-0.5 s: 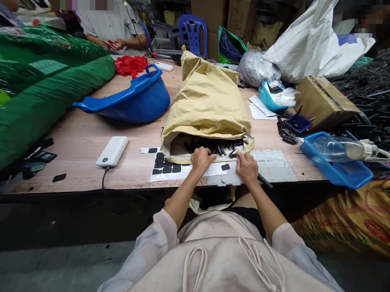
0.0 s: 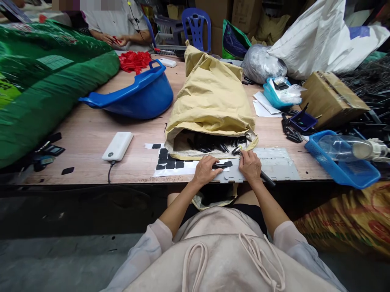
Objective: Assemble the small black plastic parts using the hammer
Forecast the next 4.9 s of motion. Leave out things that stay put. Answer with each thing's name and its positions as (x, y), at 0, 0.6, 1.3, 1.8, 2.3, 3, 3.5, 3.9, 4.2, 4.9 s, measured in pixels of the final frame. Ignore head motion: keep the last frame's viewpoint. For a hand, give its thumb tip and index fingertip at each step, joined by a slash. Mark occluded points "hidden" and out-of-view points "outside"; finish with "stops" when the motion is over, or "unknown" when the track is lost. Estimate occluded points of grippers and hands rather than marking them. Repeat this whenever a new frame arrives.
small hammer with black handle: (249, 162) (235, 171) (235, 172) (252, 163) (250, 162) (250, 161) (250, 162) (250, 163) (250, 163) (237, 171)
small black plastic part: hidden hidden hidden hidden hidden hidden hidden (195, 145) (219, 166) (219, 164)
left hand: (220, 169)/(219, 165) (219, 165)/(220, 162) (218, 165)/(219, 162) (218, 167)/(219, 163) (218, 167)/(220, 164) (219, 202)/(221, 195) (191, 144)/(186, 143) (198, 147)/(197, 145) (221, 168)/(221, 165) (221, 167)/(221, 164)
right hand: (242, 157)/(240, 151) (230, 166)/(226, 160) (230, 167)/(226, 162) (246, 155)/(242, 150) (244, 157)/(242, 151) (244, 156)/(242, 151) (244, 156)/(242, 151) (243, 157)/(242, 151) (243, 157)/(242, 151) (231, 166)/(226, 159)

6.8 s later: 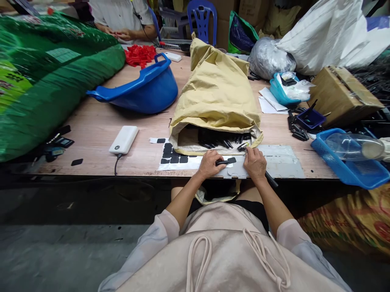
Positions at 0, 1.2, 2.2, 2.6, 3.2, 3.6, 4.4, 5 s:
small hammer with black handle: (253, 160) (252, 161) (253, 161) (244, 165) (237, 170) (241, 170) (253, 160) (252, 160)
small black plastic part: hidden (202, 135) (221, 162) (221, 160) (221, 160) (223, 160) (221, 162) (216, 188)
left hand: (224, 165)/(223, 162) (205, 136)/(202, 135) (224, 164)/(223, 161) (224, 163)/(223, 160) (225, 163)/(225, 160) (224, 163)/(224, 160) (224, 163)/(223, 160) (218, 190)/(218, 185)
right hand: (247, 154)/(246, 148) (246, 154)/(245, 148) (247, 154)/(245, 148) (239, 160)/(236, 153) (232, 165)/(227, 158) (236, 164)/(232, 158) (248, 154)/(244, 147) (247, 153)/(245, 147)

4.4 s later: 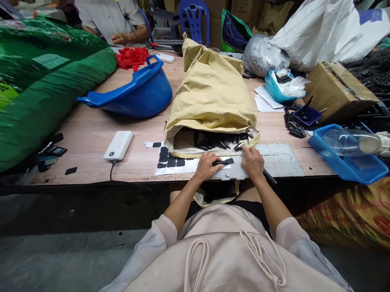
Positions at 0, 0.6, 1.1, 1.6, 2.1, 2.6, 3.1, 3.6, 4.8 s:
small hammer with black handle: (251, 160) (251, 159) (251, 159) (251, 158) (251, 159) (252, 158) (238, 168) (238, 168) (253, 158)
small black plastic part: (219, 163) (215, 189) hidden hidden hidden hidden hidden hidden hidden
small black plastic part: hidden hidden hidden (201, 148) (220, 161) stops
left hand: (222, 164)/(221, 161) (218, 191)/(218, 186) (221, 180)/(223, 180) (201, 151)/(201, 148) (224, 164)/(222, 159) (221, 163)/(221, 159) (222, 162)/(222, 158) (222, 162)/(222, 158) (220, 166)/(220, 161)
right hand: (246, 153)/(242, 147) (245, 153)/(242, 147) (245, 153)/(243, 147) (245, 153)/(243, 147) (245, 153)/(243, 147) (251, 157)/(250, 156) (236, 168)/(232, 163) (237, 170)/(232, 162) (250, 157)/(248, 151)

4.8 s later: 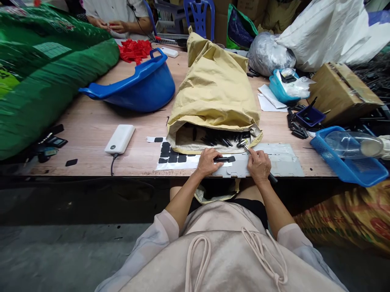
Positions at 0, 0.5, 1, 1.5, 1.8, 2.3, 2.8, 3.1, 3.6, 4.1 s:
small hammer with black handle: (253, 157) (252, 156) (252, 156) (253, 157) (253, 156) (252, 155) (236, 168) (238, 167) (249, 159) (251, 157)
small black plastic part: (221, 159) (233, 185) hidden hidden hidden hidden hidden hidden hidden hidden
left hand: (221, 163)/(221, 159) (231, 187)/(231, 183) (227, 188)/(227, 187) (196, 136)/(193, 138) (218, 154)/(218, 152) (221, 162)/(221, 159) stops
right hand: (251, 156)/(249, 149) (251, 155)/(249, 149) (251, 155)/(249, 149) (251, 155)/(249, 149) (251, 155)/(249, 149) (251, 154)/(249, 149) (234, 168)/(228, 160) (237, 168)/(232, 159) (248, 158)/(245, 152) (249, 156)/(248, 150)

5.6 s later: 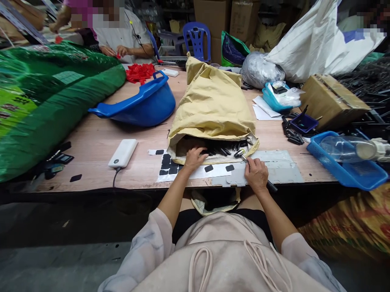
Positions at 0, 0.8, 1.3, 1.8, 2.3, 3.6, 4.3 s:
small hammer with black handle: (250, 165) (251, 166) (249, 167) (233, 176) (237, 178) (250, 167) (250, 167)
small black plastic part: (204, 152) (218, 167) (217, 167) (217, 167) (217, 167) (218, 171) hidden
left hand: (206, 154)/(206, 150) (219, 168)/(219, 166) (219, 170)/(219, 166) (221, 169)/(219, 166) (220, 170)/(220, 166) (220, 173)/(220, 171) (226, 200)/(229, 196)
right hand: (248, 164)/(247, 159) (247, 164)/(246, 158) (246, 164)/(243, 159) (231, 176)/(225, 167) (235, 177)/(229, 169) (248, 165)/(246, 159) (248, 166)/(245, 160)

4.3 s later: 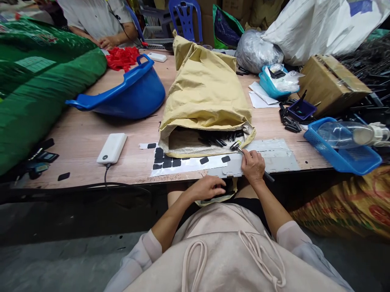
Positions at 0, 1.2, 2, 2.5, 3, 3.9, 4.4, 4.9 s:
small hammer with black handle: (247, 157) (248, 157) (225, 170) (233, 168) (248, 155) stops
small black plastic part: hidden (213, 161) (211, 159) (213, 159) (214, 161) (222, 185) hidden hidden
left hand: (223, 191)/(226, 187) (216, 164)/(215, 160) (216, 162)/(215, 161) (216, 162)/(215, 159) (215, 160)/(214, 160) (222, 186)/(222, 184) (223, 182)/(226, 181) (214, 144)/(218, 142)
right hand: (245, 156)/(242, 150) (245, 155)/(243, 150) (224, 168)/(218, 162) (231, 167)/(226, 161) (245, 152)/(242, 147) stops

